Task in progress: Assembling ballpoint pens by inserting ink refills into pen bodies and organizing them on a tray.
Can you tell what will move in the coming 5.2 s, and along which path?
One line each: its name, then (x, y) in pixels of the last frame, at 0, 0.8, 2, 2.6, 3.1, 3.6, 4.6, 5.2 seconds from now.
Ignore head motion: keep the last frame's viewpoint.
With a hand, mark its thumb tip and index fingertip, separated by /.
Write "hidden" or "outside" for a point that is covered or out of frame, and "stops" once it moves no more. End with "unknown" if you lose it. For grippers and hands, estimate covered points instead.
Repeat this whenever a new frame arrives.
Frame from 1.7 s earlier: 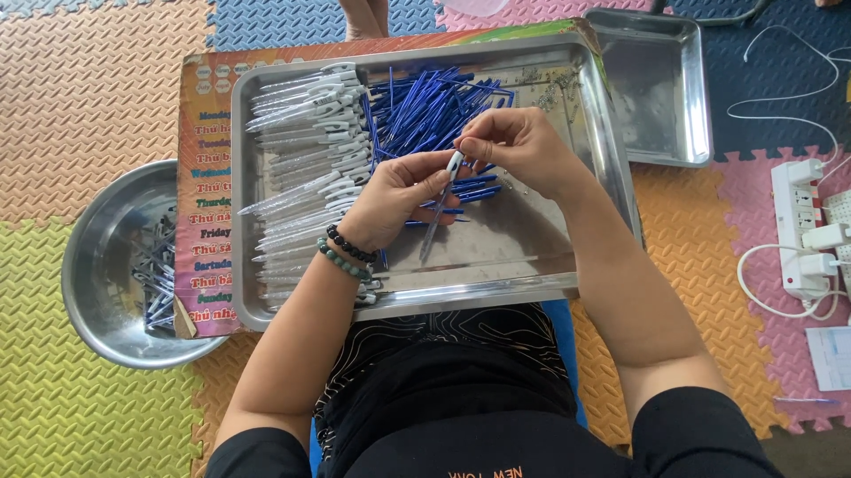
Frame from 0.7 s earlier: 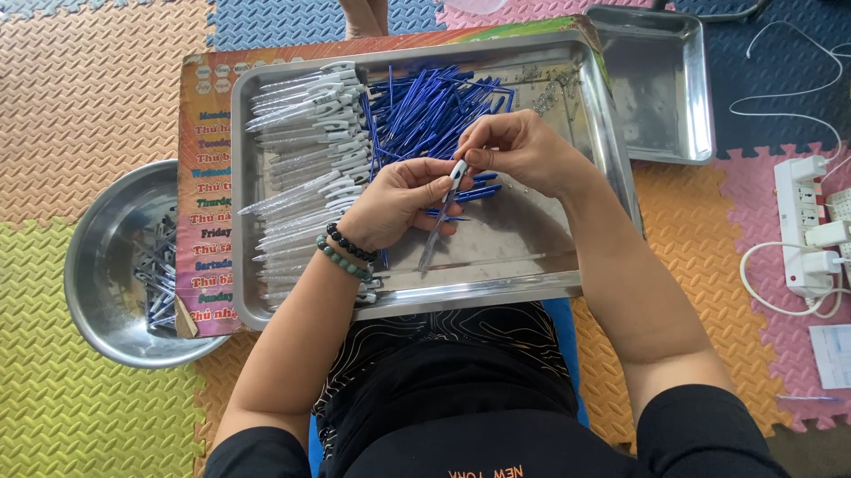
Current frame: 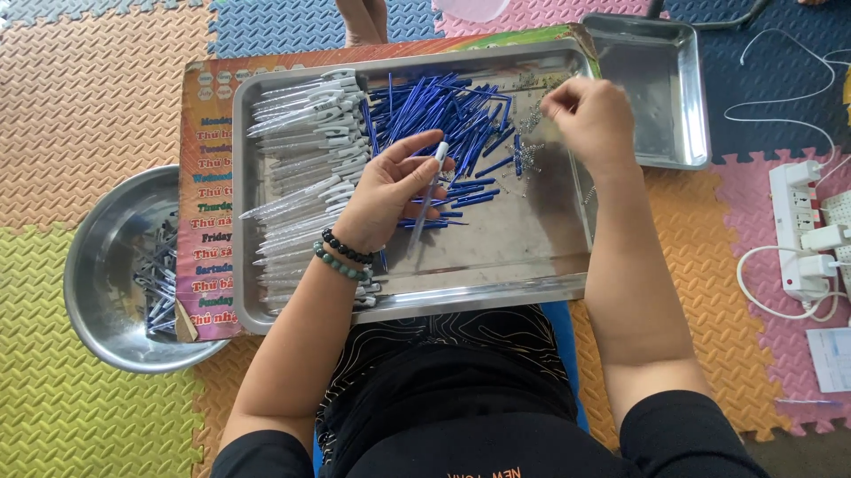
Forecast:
clear pen body with white clip: hidden hidden (446, 180) (430, 168) (433, 176) (433, 179) (456, 181) (453, 179)
short blue pen plunger: hidden hidden hidden hidden hidden (471, 129) (488, 121) (481, 120)
left hand: (431, 165)/(438, 133) (155, 204)/(127, 176) (454, 184)/(451, 145) (435, 168)/(430, 128) (441, 172)/(437, 137) (443, 177)/(440, 138) (459, 200)/(469, 151) (455, 192)/(463, 143)
right hand: (546, 108)/(547, 105) (530, 118)/(538, 121) (461, 127)/(472, 116) (495, 159)/(495, 155) (474, 140)/(473, 131) (469, 134)/(480, 126) (484, 109)/(496, 106) (480, 118)/(478, 113)

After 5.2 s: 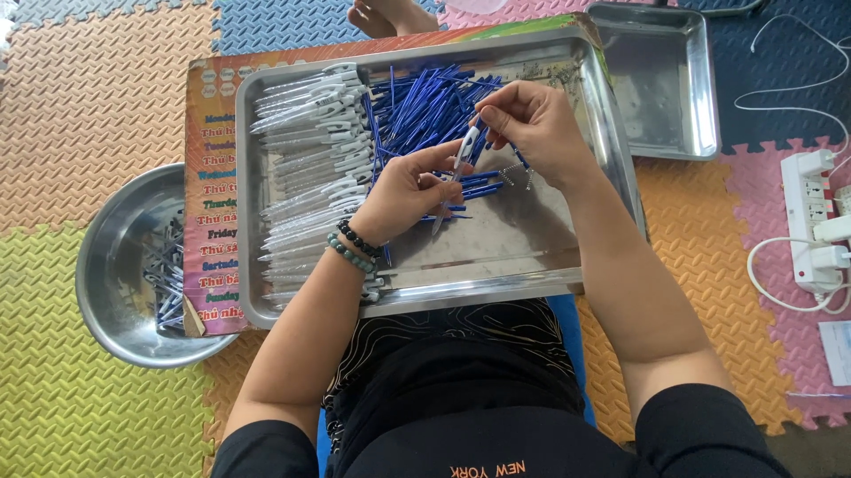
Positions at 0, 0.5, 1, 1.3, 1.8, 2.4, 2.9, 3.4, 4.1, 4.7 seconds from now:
clear pen body with white clip: (455, 178) (454, 173) (424, 158) (427, 165) (442, 176) (446, 181) stops
left hand: (457, 191)/(465, 141) (455, 179)/(464, 147) (428, 153)/(423, 115) (431, 160)/(427, 123) (449, 181)/(456, 146) (452, 188)/(461, 155) (449, 183)/(456, 145) (449, 188)/(453, 148) stops
right hand: (481, 115)/(479, 111) (487, 104)/(487, 104) (486, 135)/(478, 139) (461, 160)/(462, 153) (571, 51)/(575, 47) (551, 60)/(558, 57) (501, 147)/(497, 138) (491, 108)/(500, 61) (472, 121)/(482, 83) (481, 107)/(482, 99)

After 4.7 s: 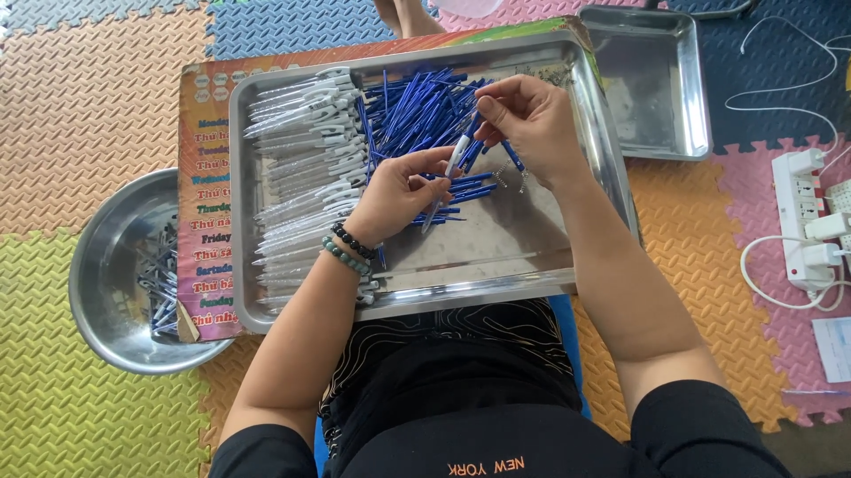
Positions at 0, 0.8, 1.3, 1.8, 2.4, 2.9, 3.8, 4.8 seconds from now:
clear pen body with white clip: (445, 182) (447, 182) (450, 182) (451, 183) (442, 172) (438, 171) (441, 171) (121, 176)
left hand: (447, 188)/(456, 150) (447, 188)/(457, 153) (452, 189)/(461, 153) (451, 189)/(461, 152) (443, 180)/(453, 147) (440, 176)/(450, 148) (440, 182)/(451, 156) (133, 206)/(112, 173)
right hand: (478, 106)/(479, 98) (477, 112)/(481, 109) (476, 109)/(467, 93) (475, 115)/(468, 97) (487, 105)/(480, 110) (474, 119)/(476, 127) (470, 121)/(486, 143) (523, 147)/(522, 145)

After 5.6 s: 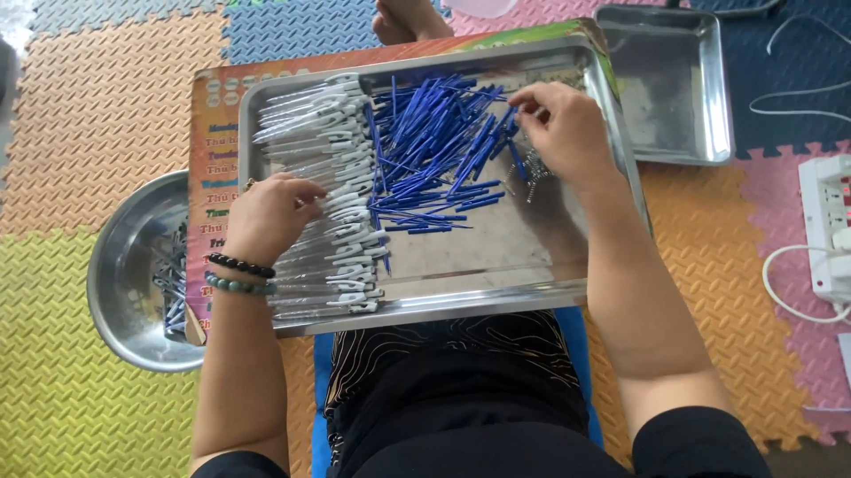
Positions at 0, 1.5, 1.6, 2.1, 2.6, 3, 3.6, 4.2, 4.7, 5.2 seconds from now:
clear pen body with white clip: hidden (450, 185) (448, 183) (433, 179) (450, 198) (450, 199) (443, 189) (442, 189) (442, 195) (449, 193)
left hand: (314, 213)/(321, 201) (449, 189)/(461, 138) (447, 187)/(456, 135) (433, 174)/(428, 112) (452, 198)/(464, 145) (452, 199)/(466, 144) (443, 187)/(449, 126) (444, 187)/(450, 142) (445, 193)/(458, 148) (453, 195)/(466, 151)
right hand: (521, 119)/(510, 102) (465, 134)/(470, 130) (467, 132)/(465, 130) (461, 155)/(464, 157) (531, 73)/(550, 45) (528, 75)/(545, 50) (471, 139)/(472, 137) (474, 128)/(463, 111) (470, 142)/(468, 138) (477, 133)/(483, 97)

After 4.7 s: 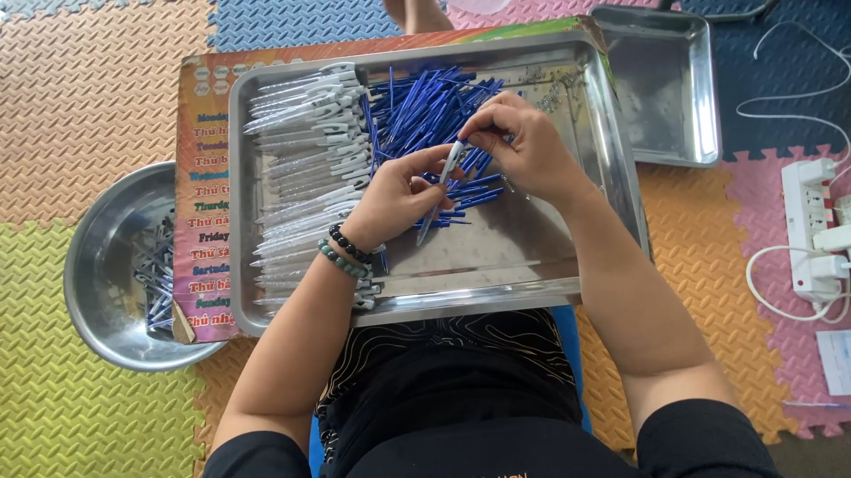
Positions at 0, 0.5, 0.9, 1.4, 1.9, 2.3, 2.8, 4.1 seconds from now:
clear pen body with white clip: (439, 191) (447, 189) (450, 184) (443, 179) (435, 165) (431, 165) (434, 162) (154, 124)
left hand: (442, 189)/(454, 144) (450, 191)/(464, 147) (453, 188)/(468, 153) (451, 183)/(464, 148) (435, 171)/(449, 140) (429, 169)/(448, 141) (439, 171)/(451, 140) (171, 156)/(141, 106)
right hand: (467, 138)/(466, 134) (475, 128)/(482, 92) (489, 109)/(483, 96) (492, 106)/(483, 98) (482, 115)/(475, 111) (468, 122)/(468, 131) (476, 118)/(470, 120) (533, 119)/(518, 106)

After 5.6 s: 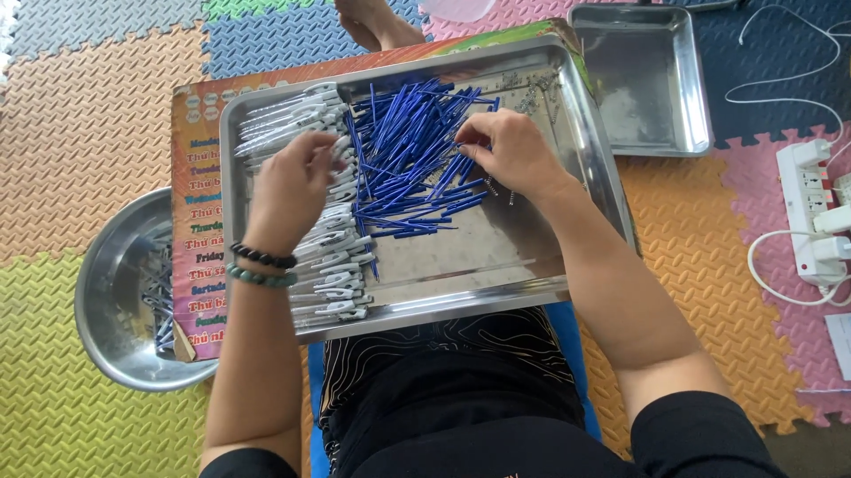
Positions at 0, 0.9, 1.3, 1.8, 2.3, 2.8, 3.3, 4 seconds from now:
clear pen body with white clip: hidden (422, 202) (415, 198) (402, 195) (404, 196) (414, 211) (421, 211) (420, 206)
left hand: (325, 156)/(339, 141) (428, 185)/(434, 153) (418, 174)/(424, 146) (402, 166)/(400, 135) (407, 170)/(407, 143) (423, 191)/(425, 162) (431, 201)/(437, 166) (425, 191)/(426, 152)
right hand: (461, 149)/(460, 142) (437, 144)/(446, 135) (439, 148)/(435, 143) (452, 164)/(456, 160) (449, 180)/(453, 173) (448, 182)/(452, 175) (464, 116)/(482, 65) (452, 131)/(444, 124)

